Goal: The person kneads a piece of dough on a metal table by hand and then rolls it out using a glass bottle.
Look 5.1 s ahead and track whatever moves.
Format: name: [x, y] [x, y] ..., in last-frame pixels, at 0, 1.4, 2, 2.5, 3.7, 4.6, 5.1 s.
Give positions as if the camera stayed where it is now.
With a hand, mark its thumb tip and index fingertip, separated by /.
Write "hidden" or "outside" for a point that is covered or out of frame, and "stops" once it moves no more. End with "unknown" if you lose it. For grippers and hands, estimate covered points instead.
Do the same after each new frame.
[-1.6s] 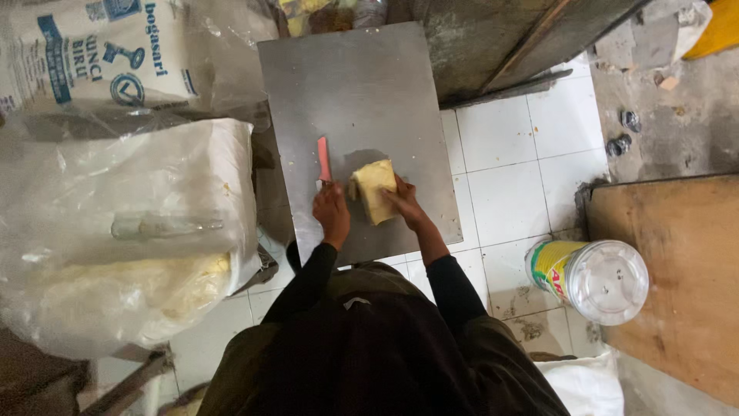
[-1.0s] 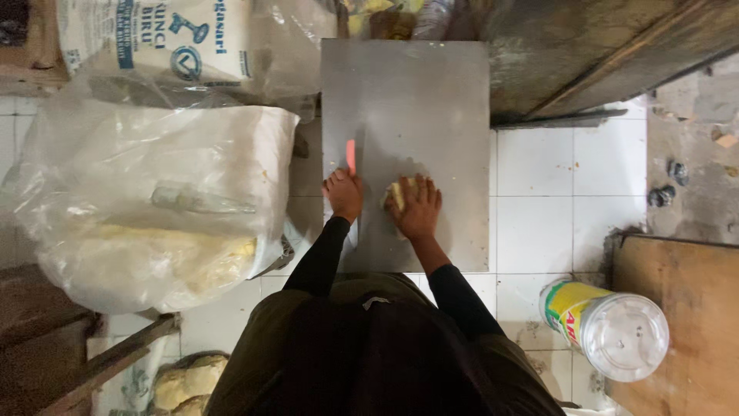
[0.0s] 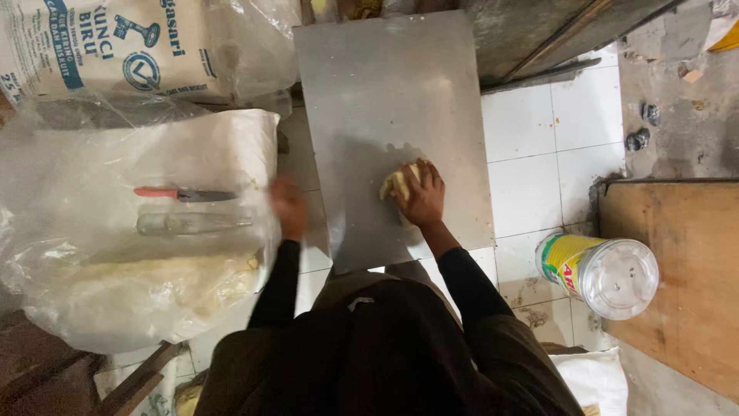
piece of pale yellow dough: [404, 183] [412, 201] [410, 180] [409, 180] [415, 182] [417, 188] [419, 181]
left hand: [293, 188]/[286, 179] [389, 170]/[383, 169] [391, 162]/[387, 160] [381, 145]/[375, 144] [462, 181]/[454, 163] [403, 186]/[392, 170] [397, 179]/[386, 162]
right hand: [395, 192]/[405, 166] [401, 163]/[409, 147] [400, 152]/[404, 137] [392, 137]/[401, 116] [472, 178]/[488, 164] stops

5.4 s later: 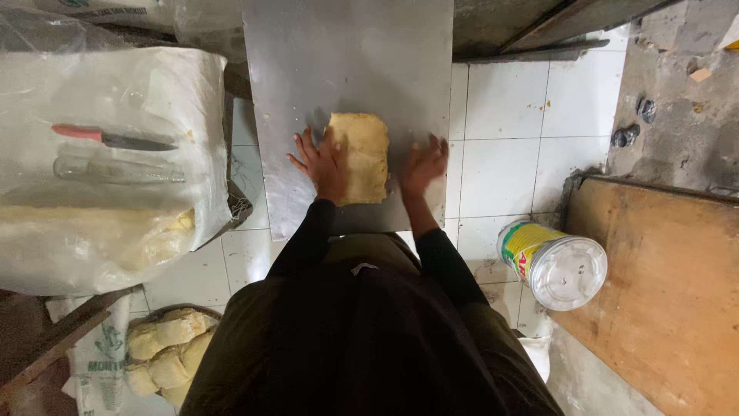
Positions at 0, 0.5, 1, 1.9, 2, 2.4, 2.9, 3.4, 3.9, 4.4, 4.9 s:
piece of pale yellow dough: [357, 158] [355, 159] [355, 155] [359, 164] [360, 160] [357, 134] [353, 153] [354, 149] stops
left hand: [338, 144]/[327, 128] [338, 137]/[324, 121] [335, 131]/[329, 115] [344, 126]/[341, 114] [343, 121]/[340, 110] [330, 95]/[331, 88] [308, 85]/[310, 79] [329, 90]/[312, 79] [325, 79]/[308, 67] [310, 81]/[305, 69] [374, 79]/[361, 64]
right hand: [414, 143]/[433, 137] [368, 140]/[375, 121] [376, 131]/[379, 115] [322, 167]/[321, 132] [322, 166]/[320, 131] [312, 148]/[315, 99] [368, 89]/[378, 69] [364, 99]/[374, 80] [366, 91]/[373, 74] [346, 85]/[362, 64] [313, 112]/[320, 67]

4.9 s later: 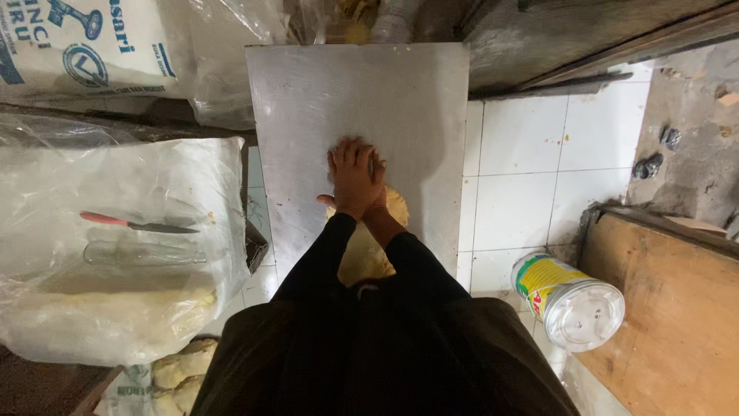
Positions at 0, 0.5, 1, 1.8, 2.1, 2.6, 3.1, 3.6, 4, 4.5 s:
left hand: [382, 164]/[369, 148] [368, 148]/[362, 136] [381, 243]/[377, 224] [408, 249]/[400, 227] [370, 241]/[374, 230] [363, 246]/[355, 221] [350, 232]/[351, 211] [371, 246]/[367, 221] [365, 232]/[365, 209] [358, 230]/[352, 207]
right hand: [320, 193]/[328, 150] [322, 182]/[332, 137] [346, 253]/[353, 225] [349, 255]/[349, 226] [339, 263]/[340, 233] [303, 282]/[293, 247] unknown

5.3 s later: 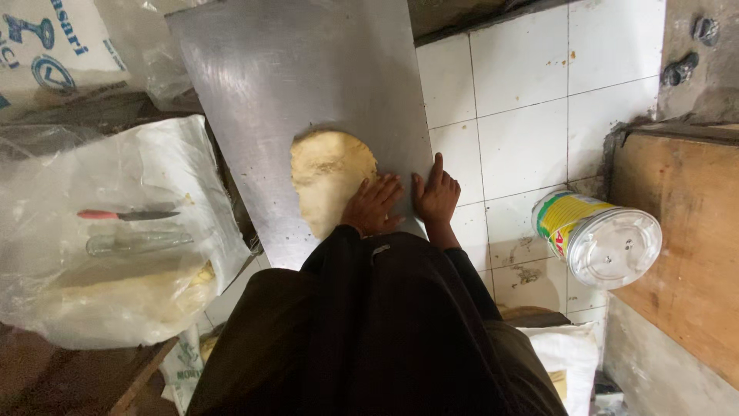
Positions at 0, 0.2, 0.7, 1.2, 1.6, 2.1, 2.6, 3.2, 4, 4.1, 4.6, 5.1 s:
piece of pale yellow dough: [337, 187] [336, 180] [340, 183] [339, 186] [345, 185] [346, 187] [353, 194] [360, 196] [358, 189] [357, 187] [353, 184] [352, 190]
left hand: [402, 216]/[398, 186] [403, 214]/[400, 183] [394, 167]/[388, 142] [404, 169]/[398, 142] [370, 158]/[364, 139] [372, 156]/[358, 132] [351, 137]/[334, 120] [354, 140]/[333, 116] [376, 117]/[350, 94] [374, 118]/[348, 94] [368, 106]/[343, 83] [393, 146]/[374, 117]
right hand: [415, 174]/[441, 154] [417, 173]/[441, 153] [417, 174]/[440, 158] [416, 175]/[438, 161] [420, 176]/[442, 163] [424, 183]/[444, 172] [427, 184]/[447, 175] [435, 190]/[451, 183] [436, 183]/[455, 176] [437, 184]/[456, 176] [427, 182]/[442, 181] [430, 186]/[449, 178]

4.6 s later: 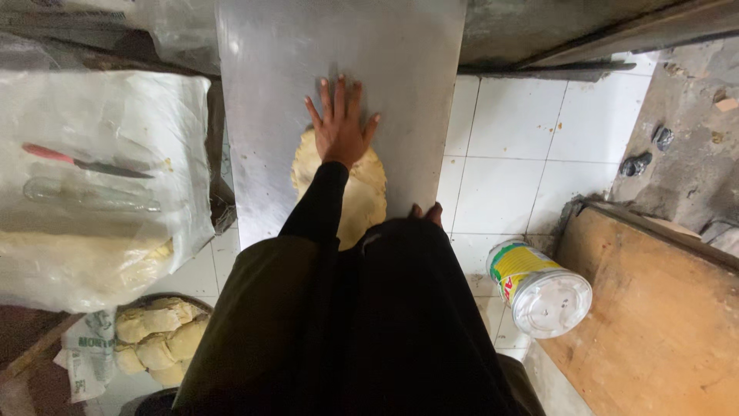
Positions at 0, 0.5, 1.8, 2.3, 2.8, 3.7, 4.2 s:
piece of pale yellow dough: [339, 188] [337, 195] [337, 199] [338, 194] [342, 206] [341, 191] [346, 186]
left hand: [377, 114]/[357, 82] [392, 161]/[381, 127] [407, 140]/[392, 102] [395, 119]/[383, 91] [344, 120]/[326, 88] [381, 113]/[361, 82] [362, 149]/[347, 122]

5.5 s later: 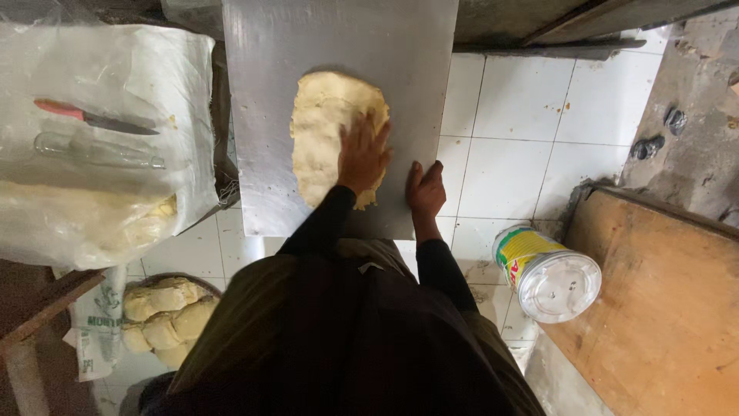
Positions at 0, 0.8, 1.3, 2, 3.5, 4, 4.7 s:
left hand: [392, 148]/[384, 117] [406, 140]/[393, 105] [412, 149]/[406, 112] [416, 141]/[416, 113] [368, 163]/[354, 135] [367, 160]/[359, 136] [375, 211]/[373, 182]
right hand: [416, 165]/[433, 164] [417, 160]/[433, 160] [415, 168]/[434, 166] [421, 160]/[436, 162] [421, 169]/[438, 171] [414, 175]/[419, 160] [405, 162]/[405, 158]

